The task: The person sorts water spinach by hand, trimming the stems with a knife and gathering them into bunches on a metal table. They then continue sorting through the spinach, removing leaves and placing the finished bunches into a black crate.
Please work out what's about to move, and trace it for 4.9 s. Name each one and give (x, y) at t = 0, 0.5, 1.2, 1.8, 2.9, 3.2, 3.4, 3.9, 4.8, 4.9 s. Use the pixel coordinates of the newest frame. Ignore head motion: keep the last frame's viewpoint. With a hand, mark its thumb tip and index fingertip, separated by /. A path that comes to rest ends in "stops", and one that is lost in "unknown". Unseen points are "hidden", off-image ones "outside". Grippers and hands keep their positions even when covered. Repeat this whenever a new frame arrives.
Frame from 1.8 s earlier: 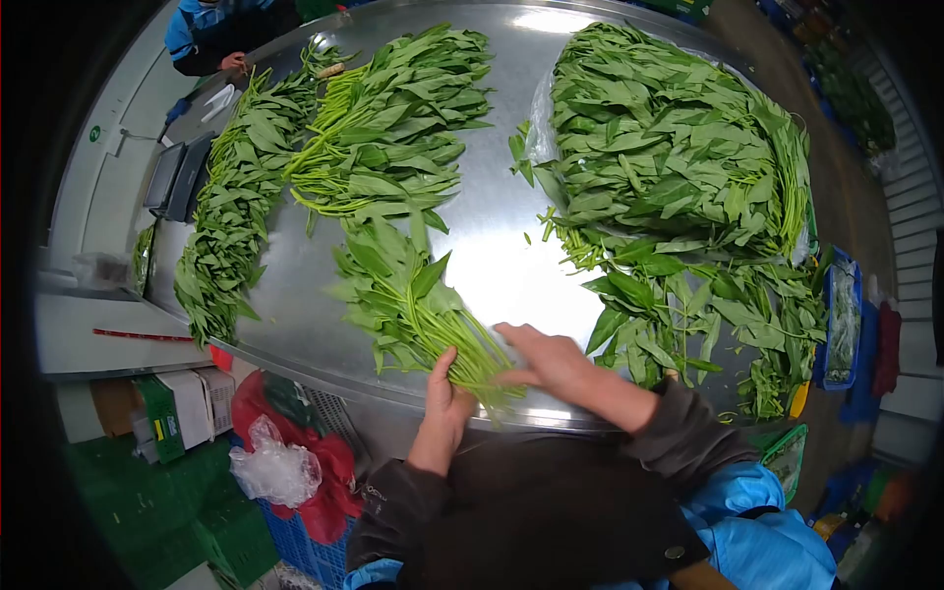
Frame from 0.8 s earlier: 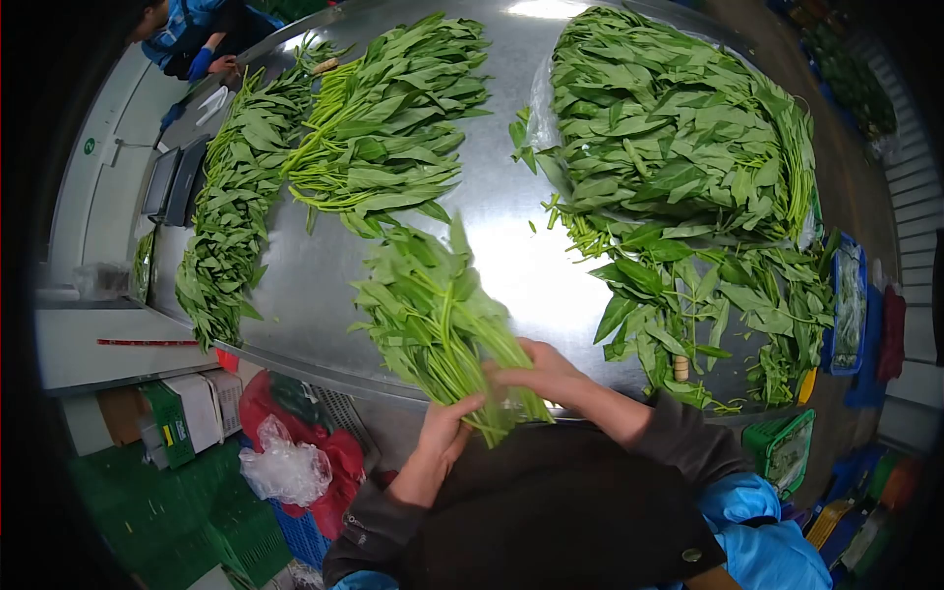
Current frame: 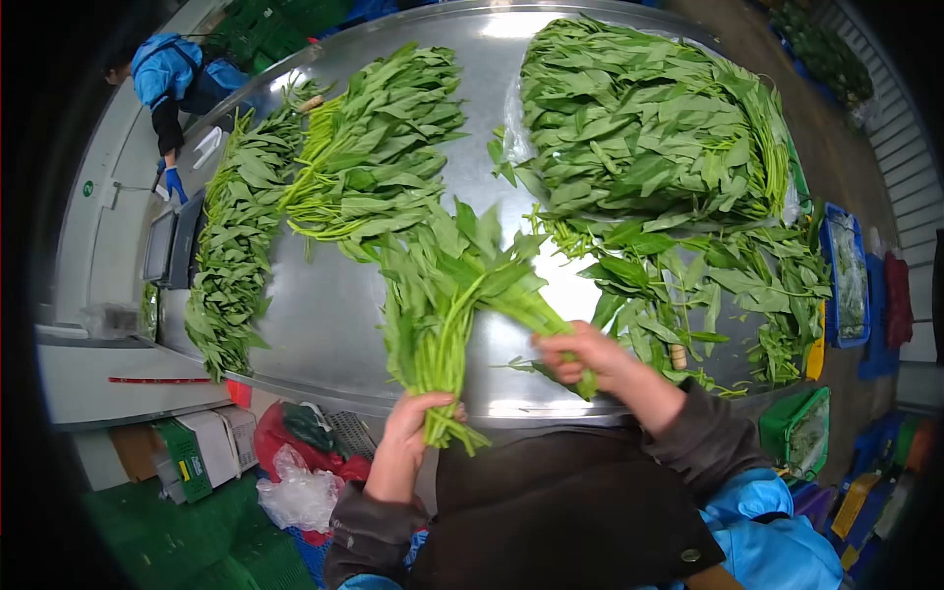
bunch of water spinach: (450, 310) (440, 308) (444, 306) (445, 305) (438, 299) (433, 297) (435, 293) (434, 299) (297, 285) (396, 296)
left hand: (446, 396)/(450, 382) (480, 352)/(483, 347) (484, 369)/(480, 357) (494, 362)/(481, 348) (472, 360)/(479, 348) (476, 361)/(484, 348) (479, 365)/(487, 353) (475, 380)/(487, 362) (383, 384)/(373, 359) (358, 378)/(349, 351)
right hand: (540, 346)/(536, 345) (490, 363)/(504, 357) (495, 369)/(504, 357) (507, 361)/(514, 343) (499, 326)/(487, 341) (491, 347)/(494, 333) (490, 357)/(487, 340) (582, 371)/(571, 356) (555, 364)/(545, 360) (579, 350)/(571, 347)

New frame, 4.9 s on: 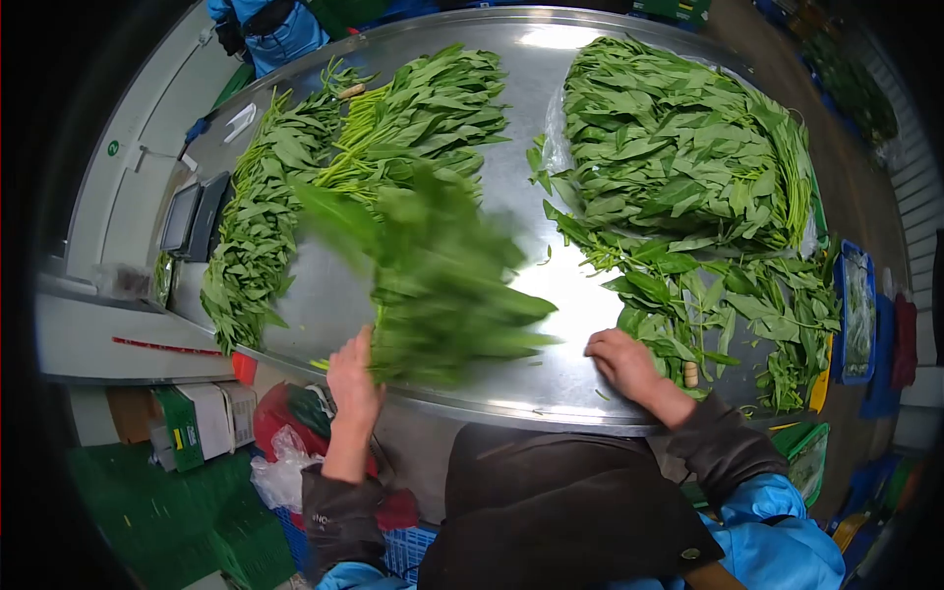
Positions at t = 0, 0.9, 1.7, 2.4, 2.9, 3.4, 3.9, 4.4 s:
bunch of water spinach: (428, 288) (448, 331) (363, 247) (403, 207) (407, 180) (400, 191) hidden hidden
knife with wooden handle: (689, 344) (689, 344) (689, 344) (689, 344) (689, 344) (689, 344) (697, 342) (720, 368)
pile of loose leaves and stem trimmings: (717, 310) (717, 310) (717, 310) (717, 310) (717, 310) (717, 310) (717, 310) (751, 323)
left hand: (380, 364)/(375, 336) (374, 372)/(376, 345) (295, 251)/(291, 224) (341, 223)/(342, 190) (341, 178)/(345, 150) (339, 203)/(327, 172) (425, 229)/(433, 222) (555, 200)/(544, 182)
right hand: (599, 359)/(592, 355) (617, 356)/(609, 344) (586, 339)/(583, 330) (592, 318)/(596, 313) (592, 317)/(597, 313) (592, 325)/(598, 318) (691, 377)/(697, 367) (744, 383)/(735, 376)

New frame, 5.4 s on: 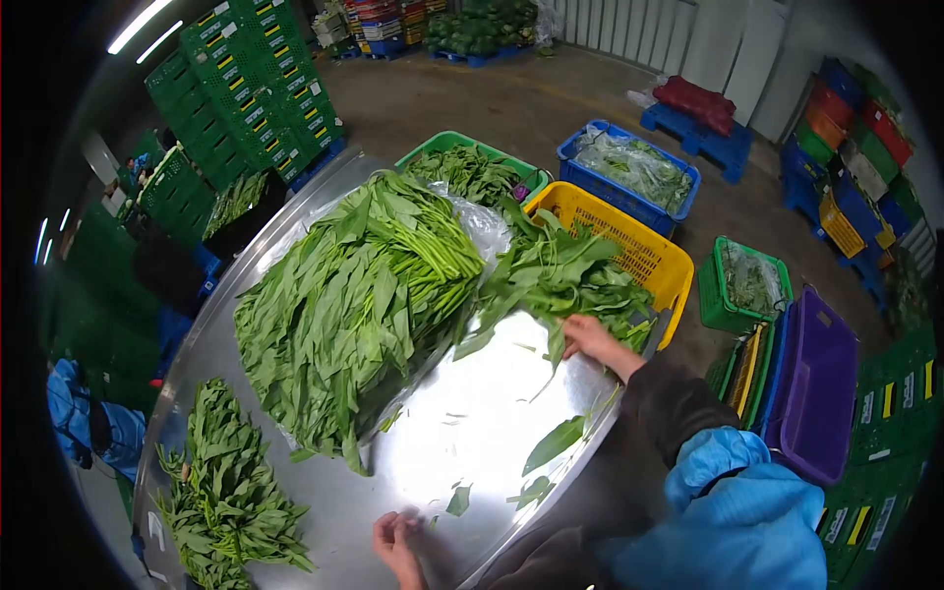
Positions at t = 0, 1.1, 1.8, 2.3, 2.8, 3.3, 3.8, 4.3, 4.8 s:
bunch of water spinach: hidden (398, 209) (395, 209) (410, 178) (356, 552) (348, 551) (359, 540) stops
knife with wooden handle: (549, 345) hidden (549, 348) (549, 348) (549, 348) (547, 351) (541, 368) (407, 506) (430, 494)
pile of loose leaves and stem trimmings: (568, 280) (626, 301) stops
left hand: (398, 523)/(393, 516) (483, 469)/(475, 455) (478, 473)/(473, 461) (481, 496)/(472, 484) (475, 529)/(466, 516) (413, 534)/(366, 514) (421, 510)/(368, 488) (410, 508)/(370, 490) (408, 505)/(369, 489)
right hand: (558, 323)/(556, 333) (428, 265)/(462, 218) (429, 231)/(440, 212) (411, 237)/(401, 244) (409, 508)/(361, 492) (555, 373)/(535, 350) (533, 392)/(531, 382) (419, 519)/(419, 517) (422, 508)/(428, 498)

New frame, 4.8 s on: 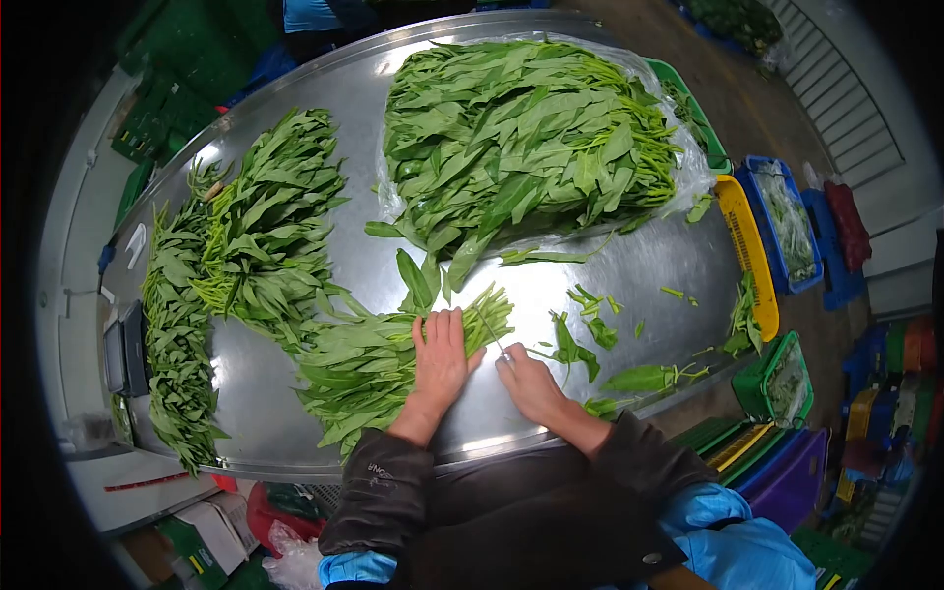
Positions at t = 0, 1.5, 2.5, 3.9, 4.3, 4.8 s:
bunch of water spinach: (395, 366) (414, 365) (424, 363) (434, 414) (427, 417) (421, 418)
knife with wooden handle: (501, 351) (602, 343) stops
left hand: (481, 350)/(456, 310) (396, 435)/(362, 367) (364, 405)/(370, 350) (354, 428)/(372, 412) (352, 434)/(375, 425) (332, 432)/(349, 422)
right hand: (501, 363)/(507, 355) (411, 381)/(404, 387) (548, 388)/(541, 388) (555, 313)/(544, 319) (572, 311)/(545, 273) (606, 307)/(604, 317)

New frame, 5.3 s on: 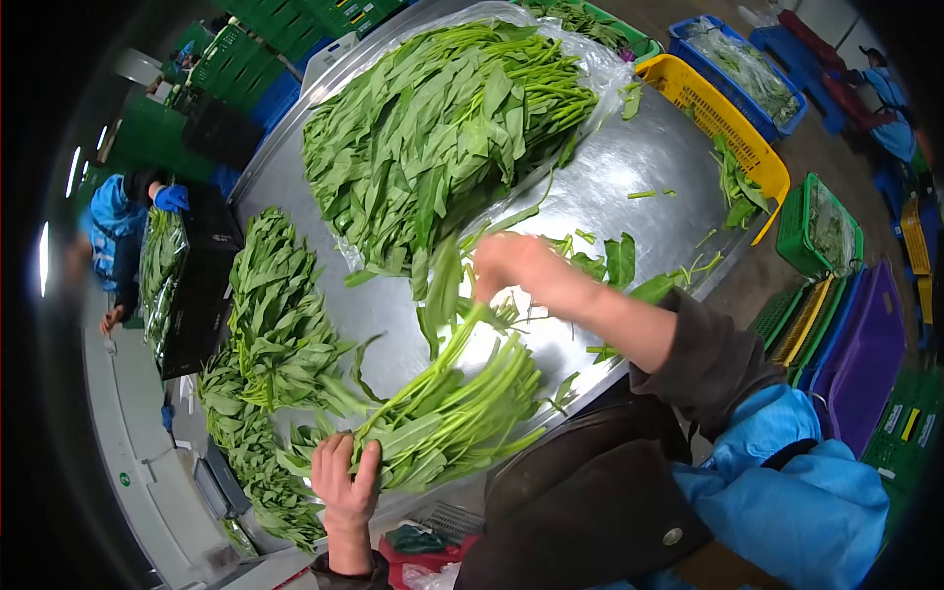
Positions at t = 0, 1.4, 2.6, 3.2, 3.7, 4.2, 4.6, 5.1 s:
bunch of water spinach: (435, 413) (447, 408) (447, 405) (446, 400) (447, 415) (450, 418) (452, 411) (457, 423)
left hand: (369, 453)/(374, 442) (384, 452)/(359, 436) (399, 454)/(358, 431) (403, 455)/(370, 431) (403, 461)/(377, 435) (408, 457)/(389, 427) (401, 461)/(379, 434) (411, 461)/(371, 436)
right hand: (484, 259)/(476, 281) (450, 343)/(431, 336) (471, 351)/(476, 342) (475, 339)/(488, 342) (466, 371)/(462, 352) (470, 336)/(483, 327) (499, 235)/(496, 204) (520, 195)/(502, 211)

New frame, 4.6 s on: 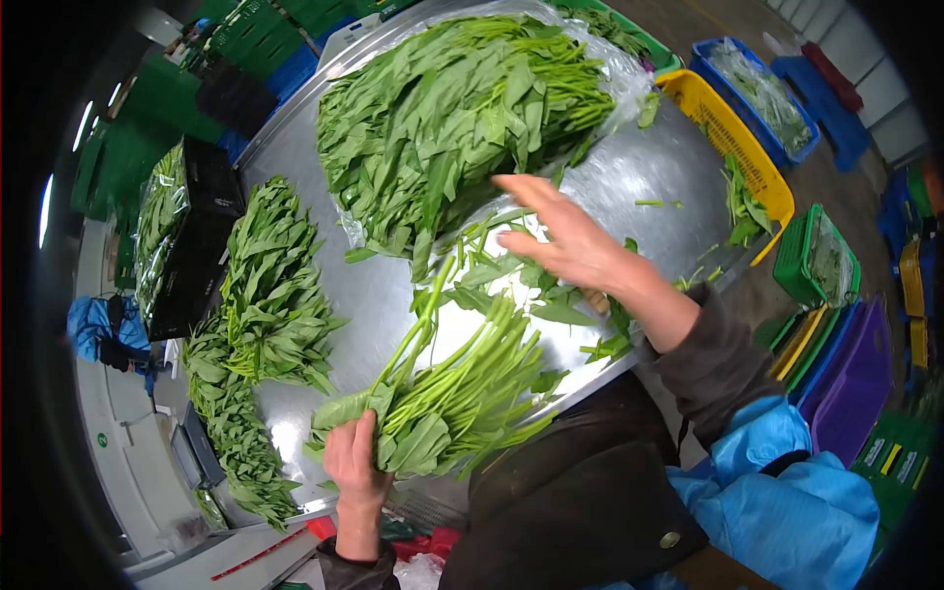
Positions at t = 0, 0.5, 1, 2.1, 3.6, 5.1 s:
bunch of water spinach: (443, 395) (447, 408) (441, 394) (422, 377) (419, 384) (438, 393)
left hand: (385, 442)/(367, 411) (395, 443)/(358, 413) (394, 441)/(324, 411) (393, 416)/(330, 388) (384, 424)/(317, 400) (402, 438)/(334, 411)
right hand: (511, 221)/(511, 191) (535, 185)/(514, 200) (498, 343)/(483, 323) (464, 372)/(488, 367) (461, 341)/(486, 355) (449, 341)/(434, 325)

